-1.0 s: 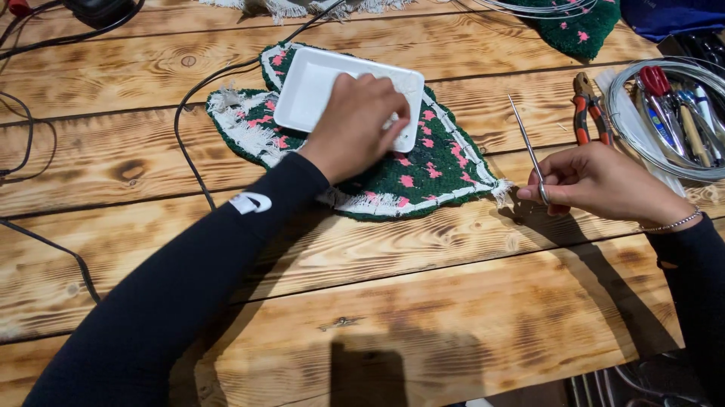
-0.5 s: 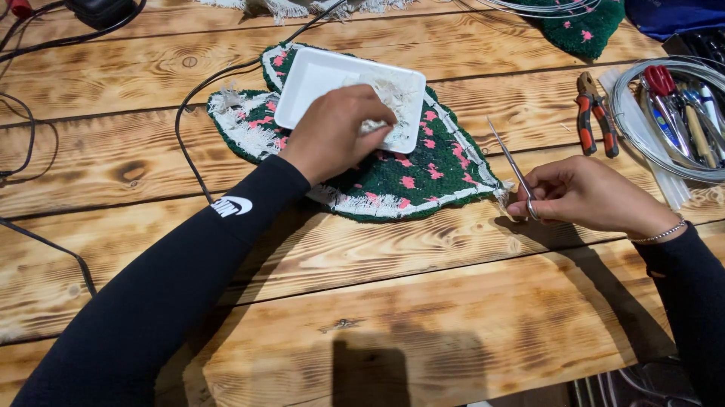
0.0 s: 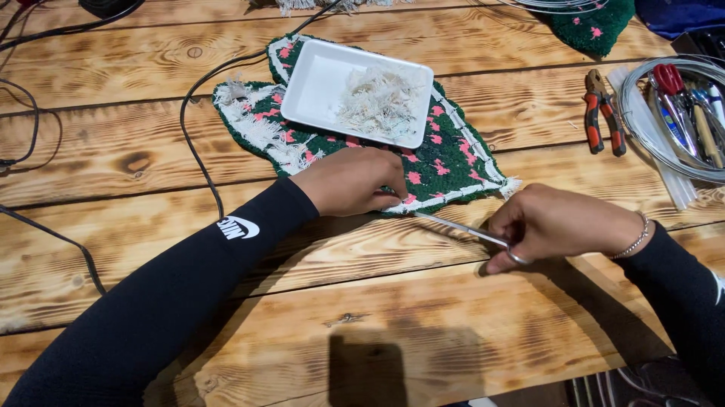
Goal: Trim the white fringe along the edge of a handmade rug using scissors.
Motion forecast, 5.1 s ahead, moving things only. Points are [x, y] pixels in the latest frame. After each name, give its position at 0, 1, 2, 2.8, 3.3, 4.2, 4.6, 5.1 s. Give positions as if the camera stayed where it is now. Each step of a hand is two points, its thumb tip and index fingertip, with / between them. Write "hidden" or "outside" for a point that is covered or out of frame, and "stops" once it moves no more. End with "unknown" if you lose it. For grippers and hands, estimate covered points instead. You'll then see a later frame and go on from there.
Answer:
metal scissors: [473, 233] [530, 171] [482, 167] [482, 185] [480, 190] [421, 153] [381, 160] [363, 165]
green leaf-shaped rug with pink spots and white fringe: [368, 141] [366, 140] [345, 132] [336, 129] [334, 126] [331, 127] [341, 113] [329, 108]
white tray of yarn scraps: [357, 94] [357, 94] [350, 84] [348, 80] [346, 80] [342, 79] [372, 75] [366, 81]
left hand: [393, 208]/[398, 199] [421, 207]/[411, 197] [408, 220]/[431, 201] [411, 224]/[412, 216] [394, 160]/[389, 159] [302, 169]/[280, 142] [284, 124]/[266, 110] [323, 234]/[316, 219]
right hand: [489, 272]/[505, 259] [520, 216]/[527, 207] [473, 204]/[473, 203] [481, 225]/[490, 225] [480, 222]/[487, 224] [404, 184]/[417, 192] [367, 195]/[384, 203] [363, 202]/[373, 211]

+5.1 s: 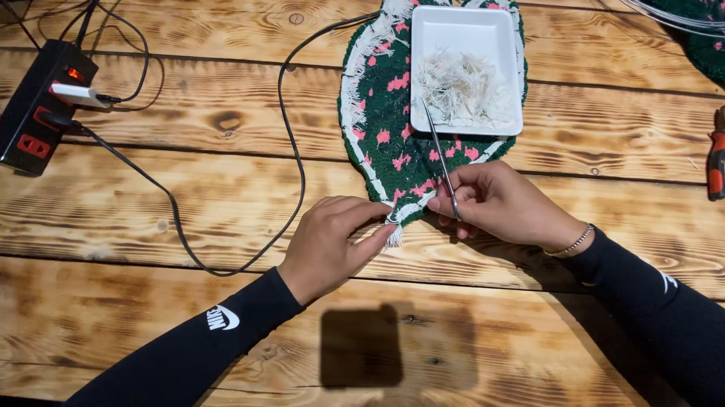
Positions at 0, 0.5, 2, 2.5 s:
metal scissors: [443, 165] [440, 195] [473, 218] [459, 212]
left hand: [390, 231]/[386, 214] [375, 233]/[381, 220] [393, 248]/[382, 234] [375, 237]/[381, 228]
right hand: [436, 204]/[443, 215] [450, 234]/[468, 234] [511, 243]/[524, 243] [487, 234]/[516, 221]

